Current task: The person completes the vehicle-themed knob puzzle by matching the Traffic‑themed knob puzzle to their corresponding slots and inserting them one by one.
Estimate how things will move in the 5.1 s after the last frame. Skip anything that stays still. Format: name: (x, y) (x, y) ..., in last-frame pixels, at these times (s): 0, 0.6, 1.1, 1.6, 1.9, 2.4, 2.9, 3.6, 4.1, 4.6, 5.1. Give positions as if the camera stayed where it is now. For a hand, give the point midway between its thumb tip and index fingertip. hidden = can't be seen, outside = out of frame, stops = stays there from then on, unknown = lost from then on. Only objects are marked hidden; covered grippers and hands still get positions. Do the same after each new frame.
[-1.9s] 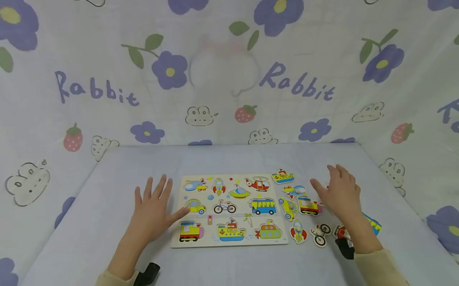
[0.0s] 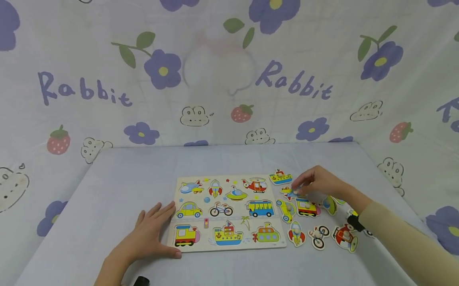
blue airplane puzzle piece: (290, 192) (290, 192) (290, 192) (290, 191) (290, 191) (283, 185) (256, 182) (216, 180) (198, 192) (194, 196) (194, 194)
right hand: (293, 185) (292, 188) (292, 188) (292, 188) (292, 187) (283, 182) (259, 177) (224, 172) (208, 179) (204, 183) (203, 184)

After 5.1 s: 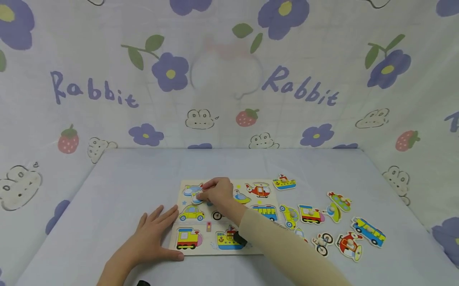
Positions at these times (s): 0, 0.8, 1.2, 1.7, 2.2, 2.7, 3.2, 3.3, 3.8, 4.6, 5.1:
right hand: (207, 187) (203, 185) (201, 184) (201, 183) (200, 183) (200, 183) (199, 182) (200, 183) (200, 183) (208, 176) (235, 177)

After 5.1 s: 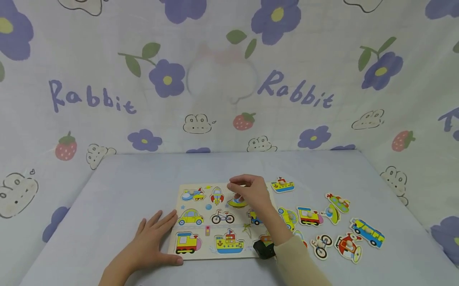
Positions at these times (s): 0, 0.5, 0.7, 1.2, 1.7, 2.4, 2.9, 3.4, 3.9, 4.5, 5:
rocket puzzle piece: (300, 238) (300, 238) (300, 238) (300, 238) (300, 238) (300, 238) (298, 243) (298, 244) (299, 243) (299, 242) (293, 227)
right hand: (233, 180) (263, 179) (275, 178) (294, 187) (296, 215) (296, 225) (294, 229) (294, 230) (294, 231) (295, 228) (289, 215)

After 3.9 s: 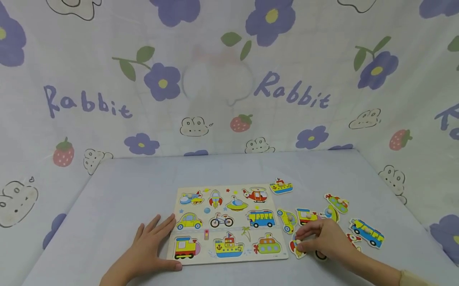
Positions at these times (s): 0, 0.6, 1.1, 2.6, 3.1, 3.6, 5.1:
rocket puzzle piece: (298, 245) (299, 244) (292, 229) (227, 198) (217, 200) stops
right hand: (293, 232) (294, 229) (288, 217) (229, 189) (221, 190) stops

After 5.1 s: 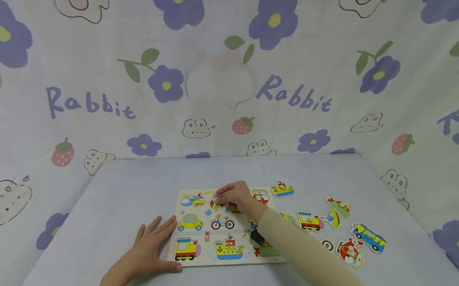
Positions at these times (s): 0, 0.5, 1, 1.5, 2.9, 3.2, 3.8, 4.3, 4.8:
right hand: (222, 191) (221, 191) (222, 192) (231, 185) (290, 200) (300, 199) (321, 204) (323, 208) (322, 208)

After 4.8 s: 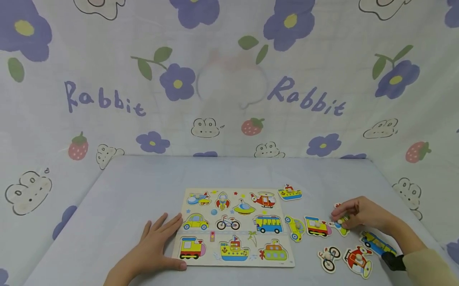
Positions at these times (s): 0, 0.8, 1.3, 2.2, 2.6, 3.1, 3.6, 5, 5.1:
yellow flying saucer puzzle piece: (340, 226) (340, 226) (340, 225) (317, 207) (296, 203) (281, 205) (267, 206) (245, 208) (244, 208)
right hand: (329, 213) (330, 213) (330, 213) (313, 196) (294, 193) (280, 195) (267, 196) (249, 196) (248, 197)

